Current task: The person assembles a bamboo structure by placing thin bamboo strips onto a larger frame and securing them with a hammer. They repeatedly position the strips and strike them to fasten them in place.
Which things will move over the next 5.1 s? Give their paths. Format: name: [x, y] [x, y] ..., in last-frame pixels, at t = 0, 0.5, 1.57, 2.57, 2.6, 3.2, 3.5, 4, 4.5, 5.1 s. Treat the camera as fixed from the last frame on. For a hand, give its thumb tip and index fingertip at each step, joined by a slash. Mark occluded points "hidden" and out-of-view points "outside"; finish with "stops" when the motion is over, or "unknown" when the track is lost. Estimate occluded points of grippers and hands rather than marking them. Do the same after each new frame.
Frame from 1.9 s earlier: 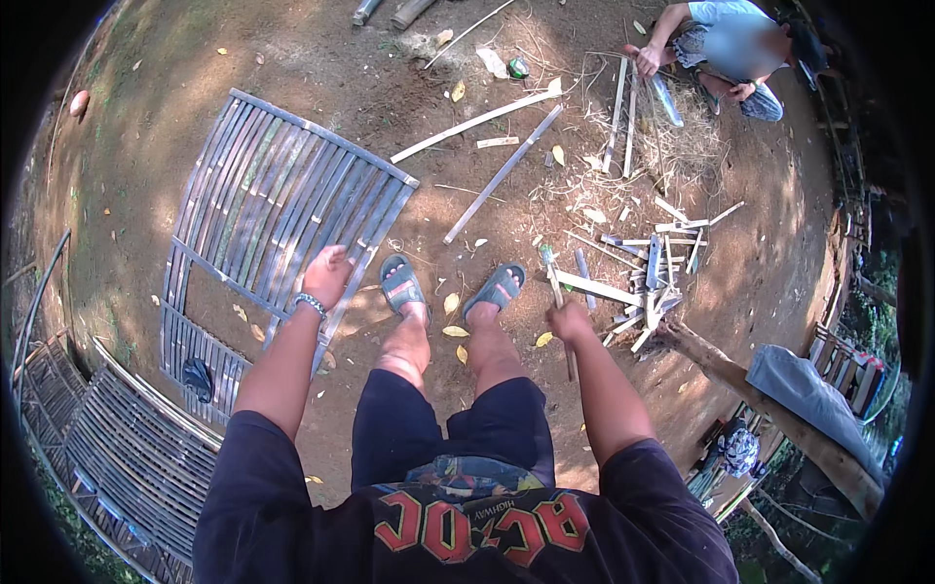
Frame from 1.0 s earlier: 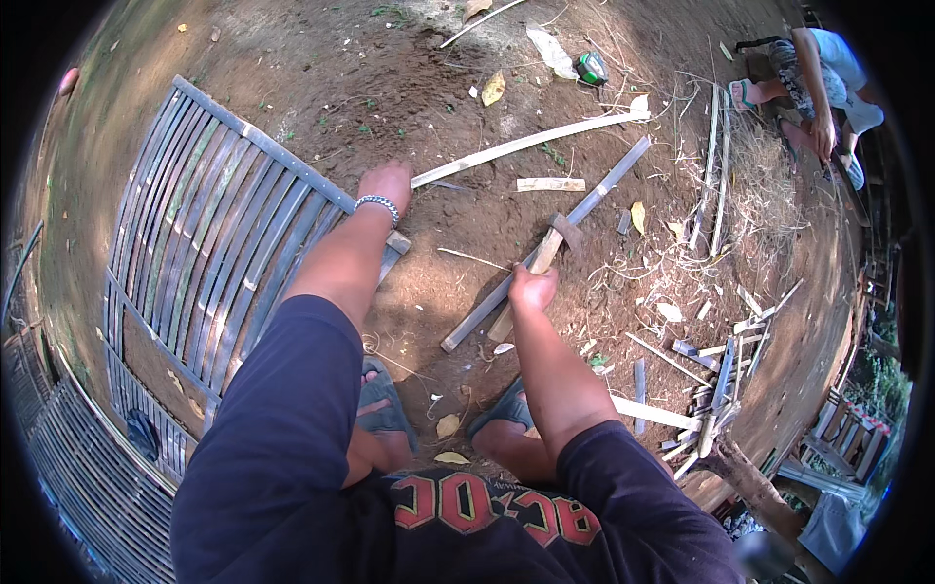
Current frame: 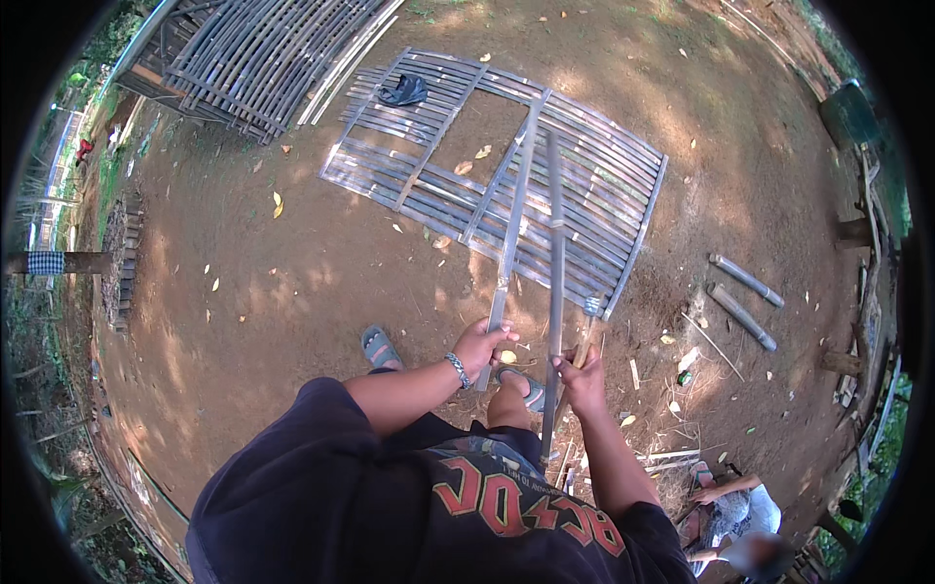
wooden-handled hammer: [581, 350] [342, 261] [418, 147] [387, 151] stops
gray bamboo strip: [557, 277] [268, 227] [293, 102] [342, 106] [342, 105] [346, 110] [394, 133] [411, 153] [404, 146] [395, 144]
pale bamboo strip: [511, 241] [218, 198] [281, 74] [333, 96] [333, 96] [331, 103] [320, 99] [326, 106] stops
left hand: [508, 326]/[510, 327] [300, 262]/[307, 264] [295, 123]/[299, 127] [342, 132]/[346, 132] [343, 133]/[347, 133] [337, 141]/[342, 141] [330, 136]/[333, 138] [331, 143]/[334, 144] stops
right hand: [555, 361]/[567, 356] [327, 284]/[336, 268] [404, 154]/[427, 159] [408, 181]/[419, 171] [396, 176]/[407, 166] [346, 126]/[353, 120] [403, 148]/[407, 139] [418, 162]/[419, 153] [408, 155]/[406, 146] [391, 150]/[391, 144]

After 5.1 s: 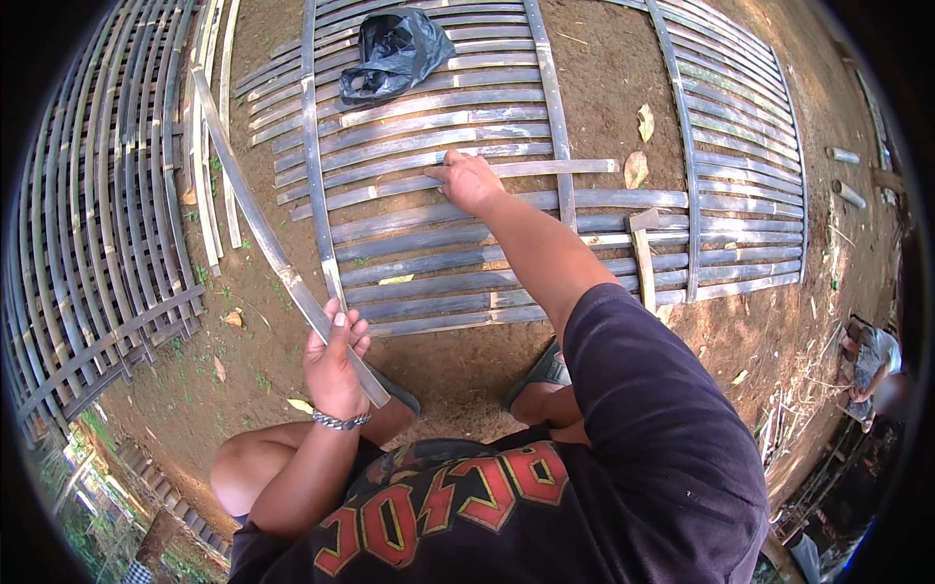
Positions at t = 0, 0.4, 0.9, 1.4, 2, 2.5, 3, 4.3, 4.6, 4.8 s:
gray bamboo strip: [453, 175] [454, 176] [442, 181] [426, 182] [405, 184] [395, 186] [397, 186] stops
pale bamboo strip: [264, 238] [268, 240] [278, 240] [285, 234] [288, 233] [284, 233] [286, 240] stops
left hand: [337, 315]/[333, 301] [338, 316]/[335, 302] [353, 317]/[347, 300] [357, 313]/[353, 296] [358, 313]/[353, 297] [354, 316]/[349, 301] stops
right hand: [443, 189]/[428, 175] [558, 175]/[547, 150] [602, 181]/[604, 163] [582, 179]/[587, 160] [553, 176]/[549, 170] [535, 172]/[535, 169] [551, 165]/[550, 165] [481, 179]/[480, 165] stops

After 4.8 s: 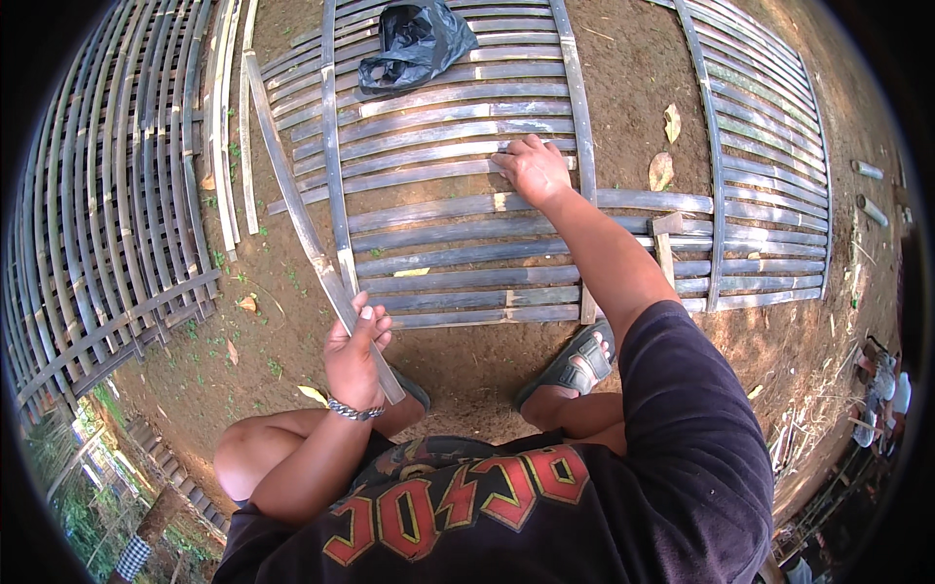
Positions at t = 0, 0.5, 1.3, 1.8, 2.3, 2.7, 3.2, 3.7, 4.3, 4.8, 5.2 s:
pale bamboo strip: [304, 226] [306, 226] hidden hidden hidden hidden hidden [372, 195] [426, 165] [501, 246] [512, 233]
left hand: [366, 310]/[363, 296] [367, 309]/[363, 295] [368, 310]/[364, 296] [370, 307]/[365, 293] [369, 308]/[365, 295] [372, 304]/[368, 291] [377, 305]/[375, 291] [404, 308]/[417, 295] [424, 324]/[438, 313] [455, 365]/[461, 359] [412, 319]/[384, 275]
right hand: [507, 173]/[497, 161] [507, 171]/[497, 161] [568, 166]/[559, 154] [571, 163]/[565, 157] [577, 162]/[578, 141] [572, 162]/[585, 163] [567, 160]/[585, 143] [447, 191]/[440, 201] [443, 191]/[440, 192] [548, 174]/[523, 149] [616, 230]/[601, 204]

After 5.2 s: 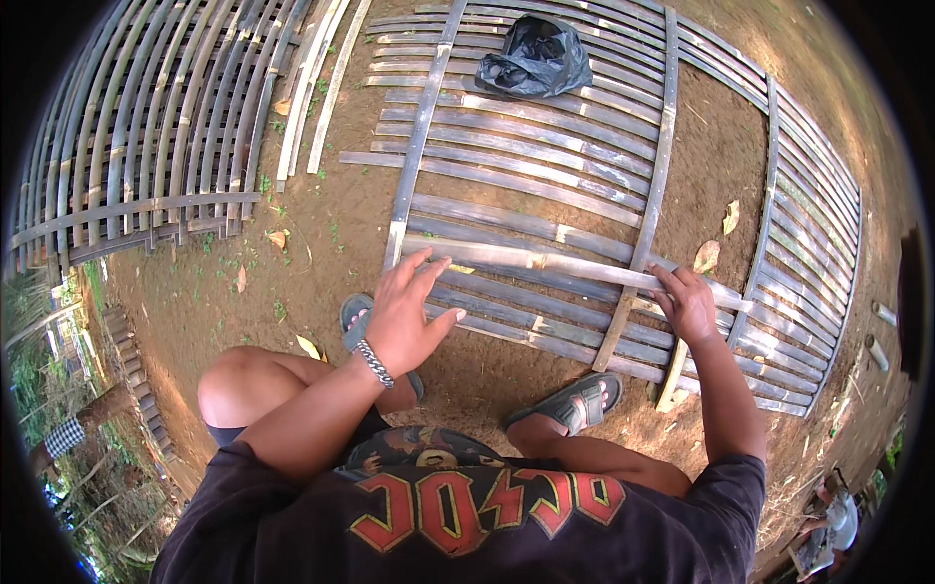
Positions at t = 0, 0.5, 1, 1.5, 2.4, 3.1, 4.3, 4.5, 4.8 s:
pale bamboo strip: [562, 264] [587, 227] [581, 218] [575, 219] [513, 200] stops
left hand: [454, 311]/[443, 260] [476, 353]/[473, 314] [472, 357]/[469, 319] [468, 356]/[464, 318] [464, 356]/[465, 316] [474, 358]/[474, 321] [466, 361]/[468, 324] [468, 358]/[467, 321] [470, 354]/[468, 319]
right hand: [655, 295]/[651, 267] [629, 254]/[627, 232] [626, 247]/[624, 228] [598, 236]/[596, 218] [536, 217]/[539, 200] [523, 210]/[526, 203] [544, 213]/[544, 202] [557, 218]/[560, 198] [639, 220]/[649, 212]

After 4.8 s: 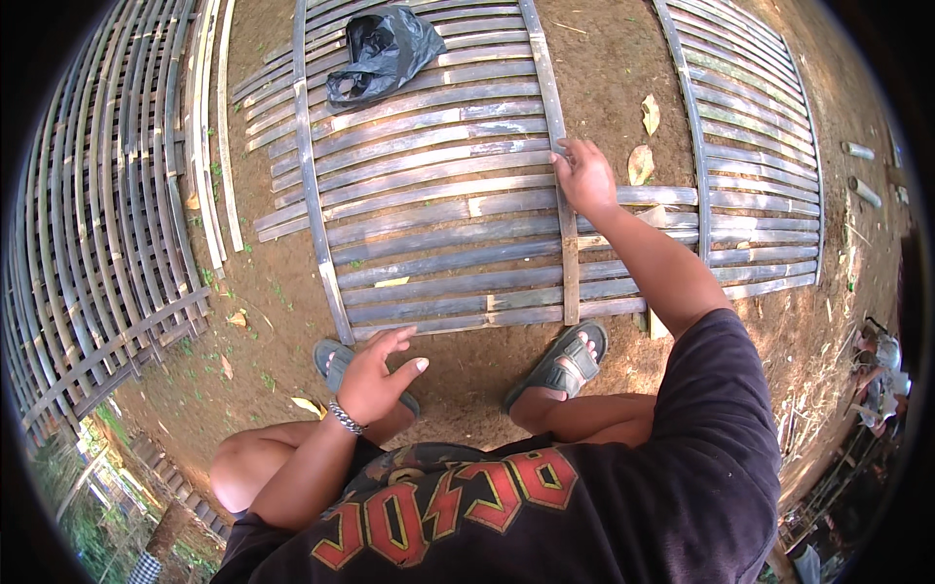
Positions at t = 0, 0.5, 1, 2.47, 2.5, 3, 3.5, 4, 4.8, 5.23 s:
left hand: [423, 364]/[411, 330] [434, 359]/[423, 326] [434, 352]/[421, 319] [331, 237]/[309, 218] [331, 237]/[309, 218] [329, 237]/[308, 218] [335, 225]/[303, 199] [334, 228]/[304, 203] [298, 216]/[298, 205] [300, 217]/[299, 204]
right hand: [550, 159]/[559, 146] [552, 175]/[567, 174] [554, 175]/[567, 176] [565, 172]/[580, 175] [564, 173]/[580, 175] [561, 172]/[576, 173] [555, 165]/[574, 159] [559, 165]/[577, 162] stops

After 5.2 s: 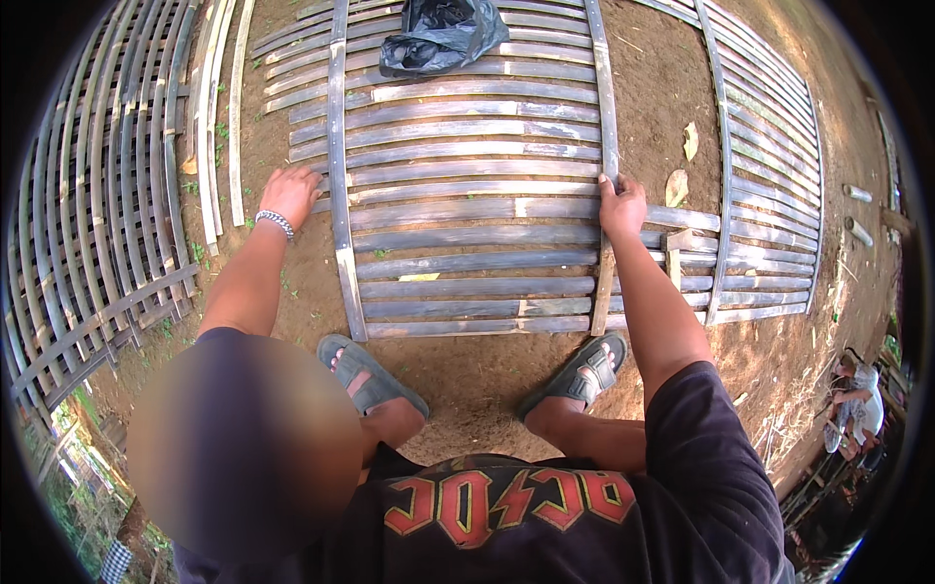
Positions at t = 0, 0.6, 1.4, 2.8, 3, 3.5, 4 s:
pale bamboo strip: [446, 188] [463, 185] [596, 170] stops
left hand: [314, 193]/[315, 179] [313, 194]/[311, 178] [613, 112]/[616, 82] [616, 117]/[616, 93] stops
right hand: [602, 177]/[617, 178] [594, 183]/[615, 175] [598, 202]/[616, 183] [618, 193]/[643, 182] [612, 211]/[632, 205] [587, 199]/[597, 201] [586, 198]/[594, 201]

